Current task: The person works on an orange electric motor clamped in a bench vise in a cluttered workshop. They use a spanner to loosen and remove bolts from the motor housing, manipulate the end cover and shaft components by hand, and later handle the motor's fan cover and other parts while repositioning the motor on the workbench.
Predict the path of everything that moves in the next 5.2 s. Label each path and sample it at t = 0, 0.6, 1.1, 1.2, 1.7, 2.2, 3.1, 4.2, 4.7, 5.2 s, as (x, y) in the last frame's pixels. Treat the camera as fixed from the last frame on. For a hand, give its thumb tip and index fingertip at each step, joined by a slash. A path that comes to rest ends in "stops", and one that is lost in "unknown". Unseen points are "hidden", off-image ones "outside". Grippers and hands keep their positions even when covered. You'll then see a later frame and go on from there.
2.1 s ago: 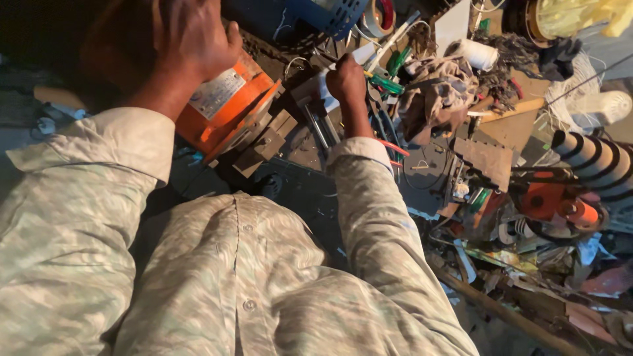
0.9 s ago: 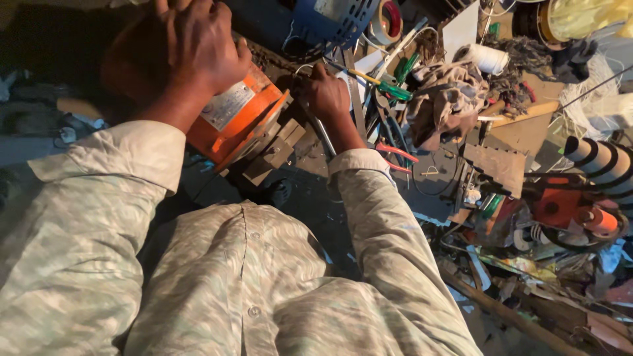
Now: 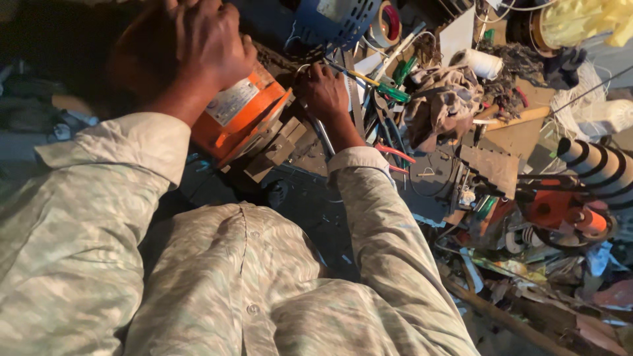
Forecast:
small steel spanner: hidden (332, 74) (358, 132) (349, 143) (305, 179) (278, 164) (264, 161) (284, 183) (309, 153) (318, 169)
left hand: (239, 40)/(228, 29) (250, 38)/(234, 19) (258, 23)/(244, 4) (235, 1)/outside outside outside unknown
right hand: (298, 91)/(296, 79) (337, 90)/(339, 78) (354, 142)/(355, 137) (343, 157)/(347, 149) (309, 182)/(304, 189) (283, 165)/(278, 171) (268, 162)/(263, 169) (256, 192)/(271, 195) (333, 105)/(323, 126) (340, 160)/(335, 165)

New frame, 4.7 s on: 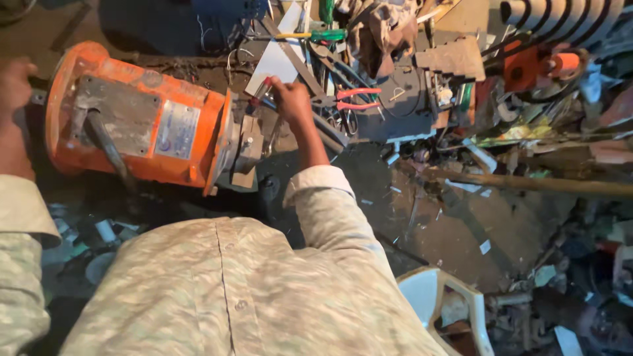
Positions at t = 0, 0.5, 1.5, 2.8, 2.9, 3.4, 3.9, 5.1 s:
small steel spanner: (276, 129) (292, 140) (269, 163) (254, 149) (253, 150) (259, 157) (282, 164) (254, 158)
left hand: (45, 55)/(46, 42) (38, 50)/(38, 30) (52, 38)/(49, 21) (37, 48)/(31, 51) (37, 48)/(31, 50) (48, 55)/(44, 58) (65, 56)/(62, 59) (29, 45)/(35, 45)
right hand: (274, 72)/(276, 96) (307, 122)/(305, 128) (273, 164)/(259, 168) (257, 146)/(252, 151) (256, 147)/(251, 152) (261, 158)/(255, 164) (288, 167)/(293, 184) (258, 154)/(252, 169)

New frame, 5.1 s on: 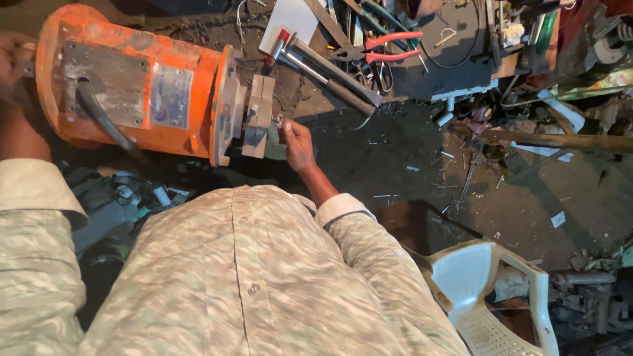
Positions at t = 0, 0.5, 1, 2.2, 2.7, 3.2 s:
small steel spanner: (281, 125) (282, 127) (306, 135) (276, 124) (283, 126) (310, 135)
left hand: (47, 19)/(55, 19) (62, 14)/(64, 14) unknown
right hand: (285, 120)/(280, 136) (286, 121)/(285, 140) (318, 136)/(318, 154) (281, 124)/(288, 136) (286, 121)/(285, 139) (321, 137)/(321, 158)

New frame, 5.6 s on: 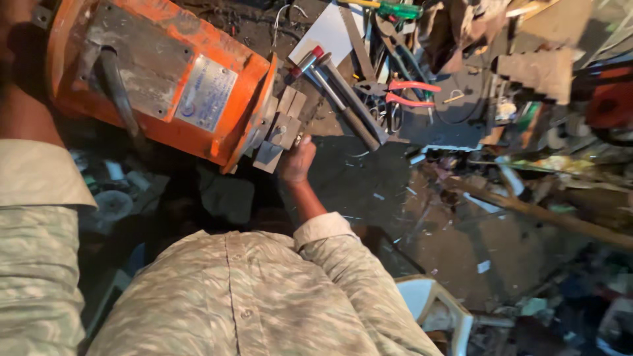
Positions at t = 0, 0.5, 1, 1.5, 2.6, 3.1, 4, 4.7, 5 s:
small steel spanner: (299, 140) (309, 160) (296, 148) (302, 147) (298, 149) (323, 117) (328, 137) (307, 145) (314, 136)
right hand: (306, 138)/(282, 140) (297, 176)/(297, 168) (290, 168)/(297, 151) (298, 166)/(304, 152) (293, 175)/(293, 179) (341, 51)/(339, 66) (380, 123)/(363, 129) (334, 133)/(322, 136) (345, 126)/(330, 132)

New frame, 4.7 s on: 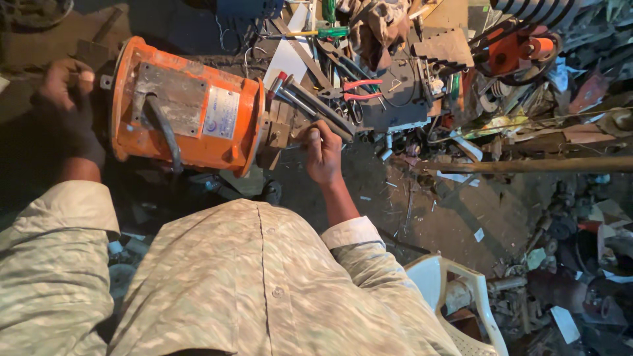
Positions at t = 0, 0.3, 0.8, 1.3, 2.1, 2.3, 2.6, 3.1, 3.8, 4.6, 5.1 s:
small steel spanner: (295, 145) (297, 139) (298, 141) (309, 143) (323, 146) (309, 149) (300, 144) (299, 144) stops
left hand: (87, 69)/(86, 73) (89, 71)/(87, 73) (88, 85)/(86, 88) (84, 107)/(83, 110) (83, 73)/(84, 74) (87, 80)/(83, 82) (86, 76)/(84, 78) (84, 81)/(84, 81) (77, 95)/(80, 94) (81, 99)/(84, 101) (83, 93)/(83, 92)
right hand: (313, 128)/(303, 137) (319, 123)/(308, 133) (319, 113)/(316, 121) (296, 90)/(292, 91) (354, 130)/(343, 137) (326, 152)/(319, 153) (312, 145)/(306, 147) (307, 143)/(304, 145) (301, 139)/(305, 146) (287, 79)/(295, 107) (306, 109)/(303, 124)

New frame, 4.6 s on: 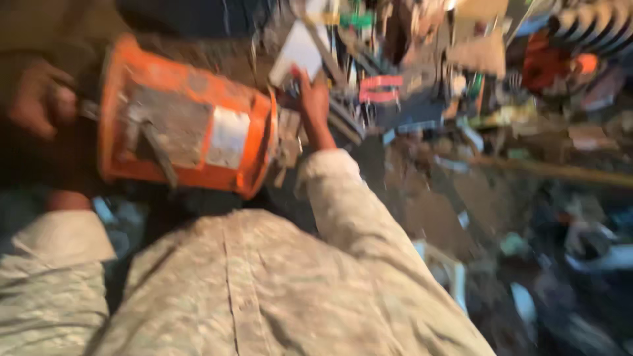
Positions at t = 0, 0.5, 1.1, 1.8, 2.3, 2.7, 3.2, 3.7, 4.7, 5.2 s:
small steel spanner: (304, 138) (303, 132) (311, 152) (307, 154) (305, 154) (303, 154) (308, 154) (300, 122) (306, 157) (304, 156)
left hand: (59, 84)/(63, 80) (61, 76)/(60, 69) (62, 66)/(58, 54) (60, 62)/(64, 57) (61, 68)/(60, 59) (57, 69)/(61, 60) (59, 85)/(60, 75) (58, 90)/(61, 81) (62, 62)/(62, 56) (64, 61)/(61, 59)
right hand: (298, 62)/(304, 93) (315, 98)/(311, 115) (336, 147)/(332, 147) (325, 145)/(322, 147) (320, 145)/(318, 147) (316, 146)/(315, 148) (326, 139)/(322, 146) (299, 66)/(302, 77) (327, 157)/(320, 153) (318, 155)/(313, 153)

